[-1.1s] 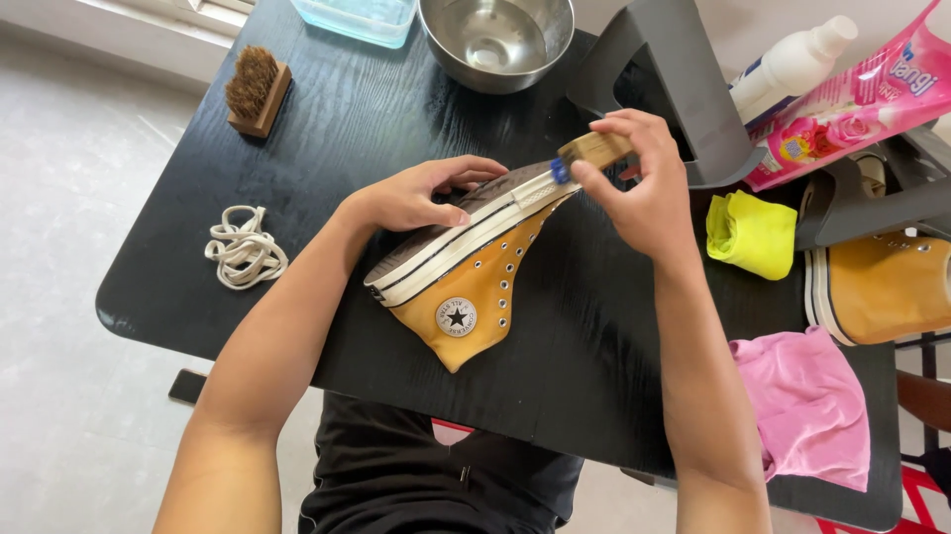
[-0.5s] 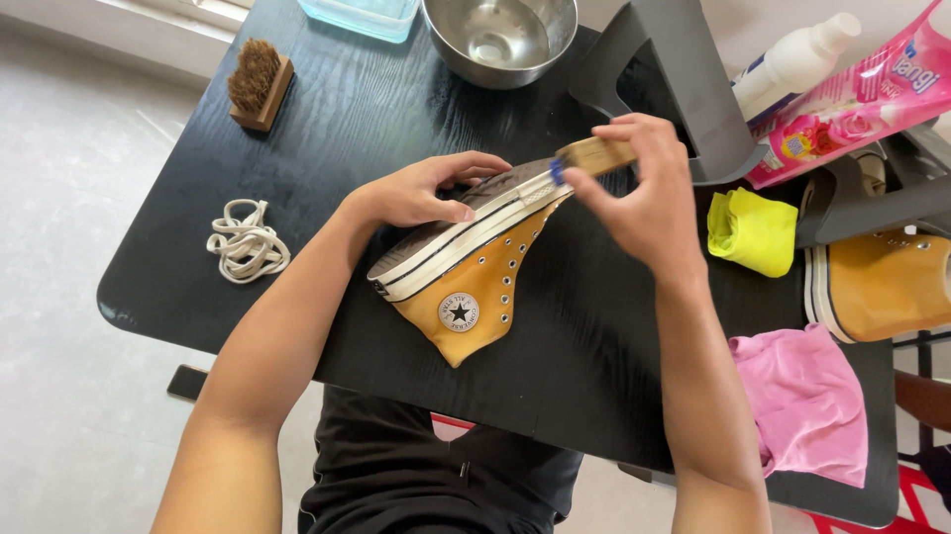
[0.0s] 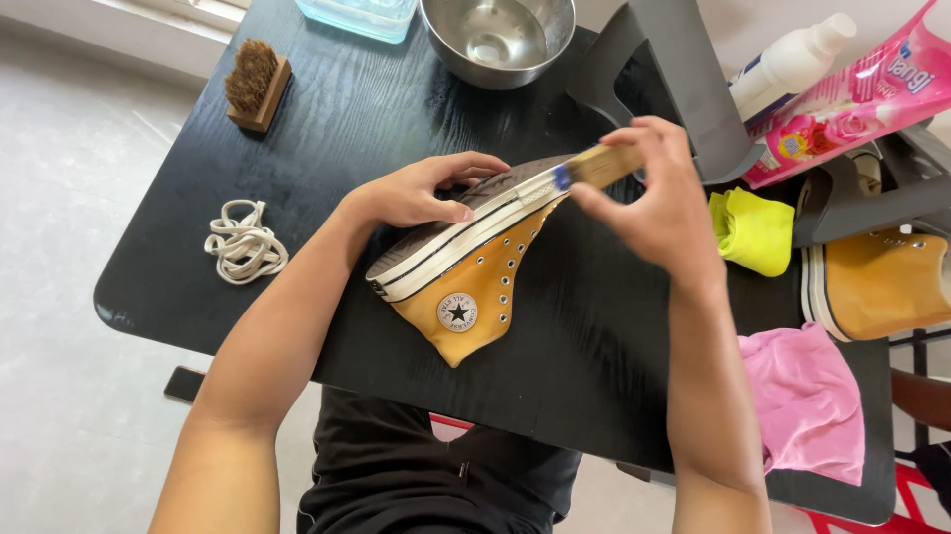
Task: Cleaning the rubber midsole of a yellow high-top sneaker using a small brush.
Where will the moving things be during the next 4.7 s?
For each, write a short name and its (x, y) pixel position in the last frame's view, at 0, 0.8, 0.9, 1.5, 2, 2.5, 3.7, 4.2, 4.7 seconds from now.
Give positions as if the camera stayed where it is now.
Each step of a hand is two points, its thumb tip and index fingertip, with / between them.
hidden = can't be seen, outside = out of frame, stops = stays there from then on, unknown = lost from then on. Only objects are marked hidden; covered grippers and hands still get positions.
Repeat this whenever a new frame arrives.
wooden brush with blue bristles: (597, 165) (581, 192) (594, 182) (589, 185) (619, 144) (617, 151) (621, 154) (620, 156) (609, 158)
right hand: (573, 196)/(607, 145) (542, 237)/(604, 171) (553, 224)/(616, 163) (558, 234)/(623, 195) (639, 139)/(638, 131) (640, 139)/(633, 146) (642, 152)/(646, 156) (624, 163)/(649, 164) (585, 175)/(633, 166)

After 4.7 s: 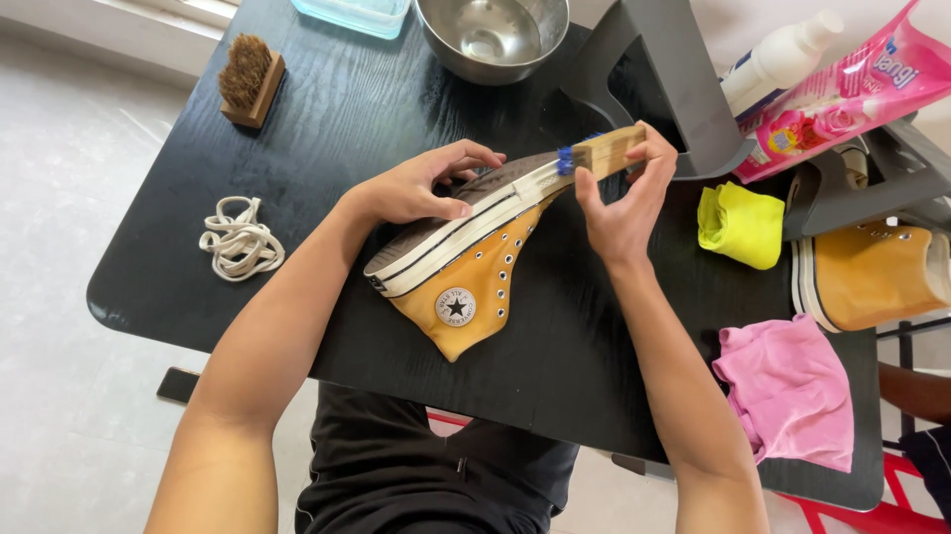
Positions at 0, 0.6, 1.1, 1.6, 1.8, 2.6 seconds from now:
wooden brush with blue bristles: (603, 153) (598, 159) (608, 160) (581, 175) (602, 164) (570, 176)
right hand: (580, 170)/(627, 161) (573, 173)/(623, 161) (598, 169)/(623, 135) (552, 197)/(592, 146) (598, 173)/(619, 145) (535, 203)/(576, 155)

